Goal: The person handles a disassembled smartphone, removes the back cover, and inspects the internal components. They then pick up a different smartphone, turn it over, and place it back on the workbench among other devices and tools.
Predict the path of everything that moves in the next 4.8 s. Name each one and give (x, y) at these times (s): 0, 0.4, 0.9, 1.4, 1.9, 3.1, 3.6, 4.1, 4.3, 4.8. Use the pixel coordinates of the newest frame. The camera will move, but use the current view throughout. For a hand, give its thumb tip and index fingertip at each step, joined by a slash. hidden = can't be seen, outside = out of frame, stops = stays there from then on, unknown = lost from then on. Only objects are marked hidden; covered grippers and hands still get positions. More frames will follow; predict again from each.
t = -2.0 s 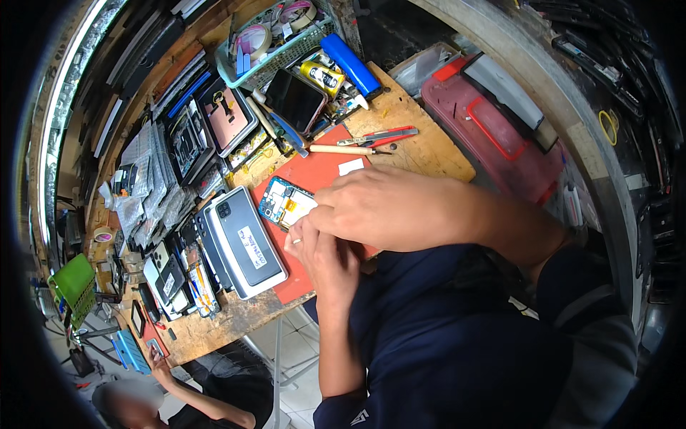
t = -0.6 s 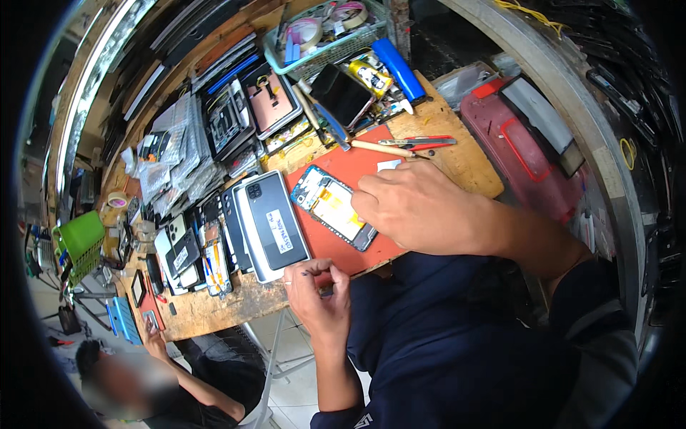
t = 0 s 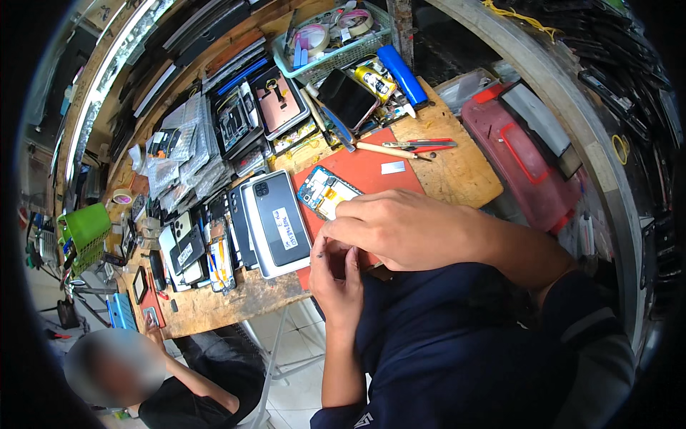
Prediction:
thin brown stick tool: hidden hidden hidden hidden hidden (260, 251) (283, 262) hidden hidden hidden
small dark phone part: (333, 263) (331, 264) (312, 276) (292, 287) (270, 281) (284, 293) (297, 277) hidden hidden hidden
left hand: (353, 250)/(326, 228) (350, 251)/(324, 230) (370, 260)/(350, 241) (298, 266)/(288, 258) (271, 266)/(264, 259) (285, 274)/(269, 269) (307, 254)/(300, 254) (336, 247)/(330, 247) (336, 249)/(330, 251) (375, 253)/(352, 246)
right hand: (363, 248)/(347, 237) (356, 252)/(341, 241) (362, 254)/(353, 244) (370, 252)/(365, 244) (364, 244)/(353, 238) (269, 233)/(256, 228) (305, 237)/(280, 228) (346, 247)/(328, 237) (347, 248)/(324, 242) (359, 251)/(345, 243)

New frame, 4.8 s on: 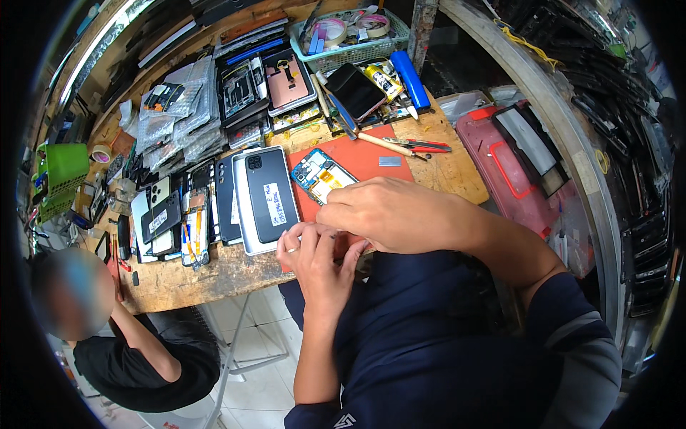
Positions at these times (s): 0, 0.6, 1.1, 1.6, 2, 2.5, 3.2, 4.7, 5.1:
black smartphone in a case: (355, 91) (355, 91) (355, 91) (355, 91) (355, 91) (355, 91) (315, 77) (299, 118) (298, 112)
thin brown stick tool: hidden hidden hidden hidden (367, 168) (359, 153) (373, 155) stops
left hand: (362, 243)/(340, 233) (360, 243)/(339, 229) (359, 240)/(339, 228) (378, 288)/(374, 278) (377, 286)/(373, 276) (376, 288)/(370, 272) (251, 101)/(280, 98) (264, 101)/(285, 115) (265, 100)/(283, 111)
right hand: (352, 234)/(340, 223) (349, 226)/(343, 210) (354, 225)/(353, 213) (358, 223)/(349, 211) (381, 180)/(361, 165) (366, 152)/(358, 141) (335, 55)/(326, 45) (319, 126)/(307, 112) (316, 113)/(303, 101)

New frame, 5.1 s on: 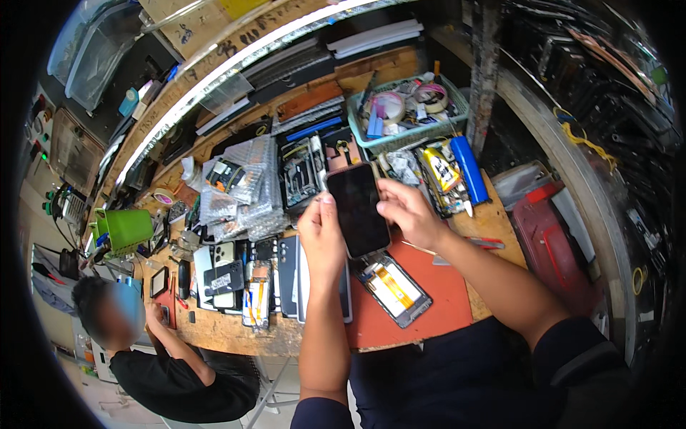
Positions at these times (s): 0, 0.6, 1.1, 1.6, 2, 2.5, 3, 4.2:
right hand: (376, 207)/(364, 192) (379, 206)/(366, 195) (381, 210)/(377, 203) (382, 223)/(368, 206) (372, 217)/(372, 205) (381, 218)/(372, 206) (374, 214)/(371, 207) (383, 210)/(380, 212)

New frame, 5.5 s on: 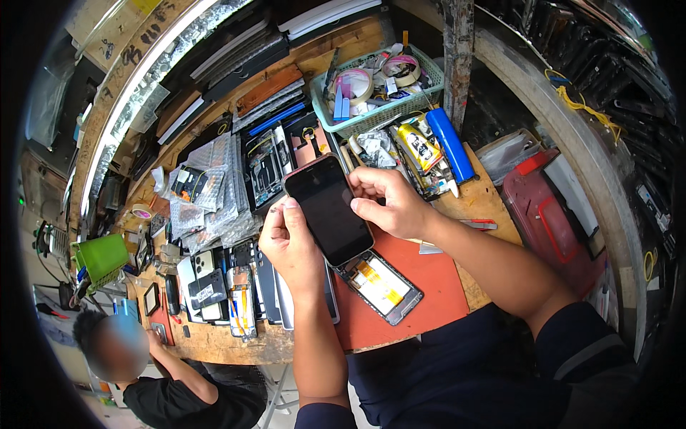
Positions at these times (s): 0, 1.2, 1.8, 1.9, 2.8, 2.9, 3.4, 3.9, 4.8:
black smartphone in a case: (329, 210) (326, 209) (314, 208) (318, 211) stops
left hand: (285, 197)/(302, 198) (282, 197)/(297, 200) (270, 199)/(284, 203) (271, 197)/(286, 201) (274, 198)/(292, 201) stops
right hand: (352, 207)/(349, 203) (350, 220)/(340, 198) (343, 211)/(334, 202) (345, 208)/(335, 198) (349, 197)/(332, 190) (350, 195)/(330, 191) (351, 195)/(333, 191) (352, 196)/(334, 193) (350, 212)/(336, 198)

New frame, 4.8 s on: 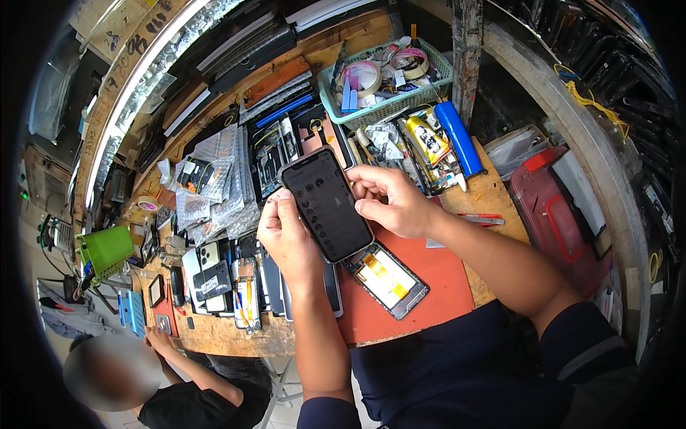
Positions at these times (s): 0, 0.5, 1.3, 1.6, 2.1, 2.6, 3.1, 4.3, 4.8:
black smartphone in a case: (326, 205) (311, 205) (334, 206) (332, 209) (331, 208) (333, 207) (332, 206) stops
left hand: (281, 191)/(300, 190) (267, 194)/(285, 197) (292, 193)/(308, 190) (286, 195)/(304, 192) (286, 194)/(304, 194) (288, 193)/(306, 191) (288, 191)/(305, 192) (284, 196)/(300, 189) (283, 195)/(300, 191)
right hand: (357, 205)/(343, 190) (351, 243)/(330, 180) (349, 210)/(347, 191) (357, 212)/(343, 187) (359, 221)/(338, 185) (353, 210)/(339, 184) (359, 218)/(341, 186) stops

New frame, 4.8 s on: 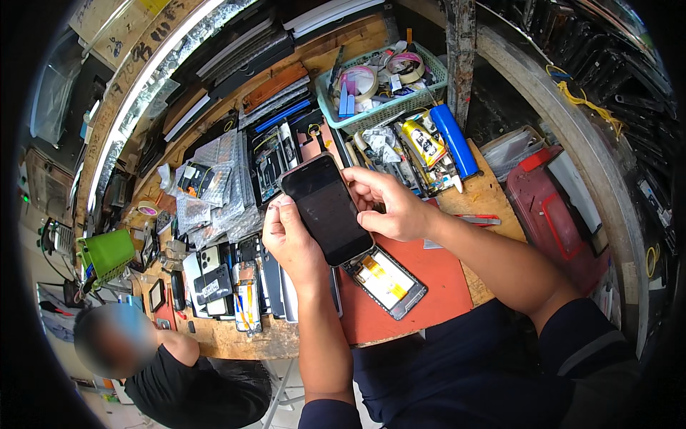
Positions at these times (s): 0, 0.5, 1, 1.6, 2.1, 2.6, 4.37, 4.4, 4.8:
right hand: (359, 219)/(334, 188) (358, 221)/(334, 187) (345, 204)/(334, 188) (352, 216)/(338, 192) (350, 215)/(337, 190) (348, 210)/(345, 193) (352, 225)/(337, 194) stops

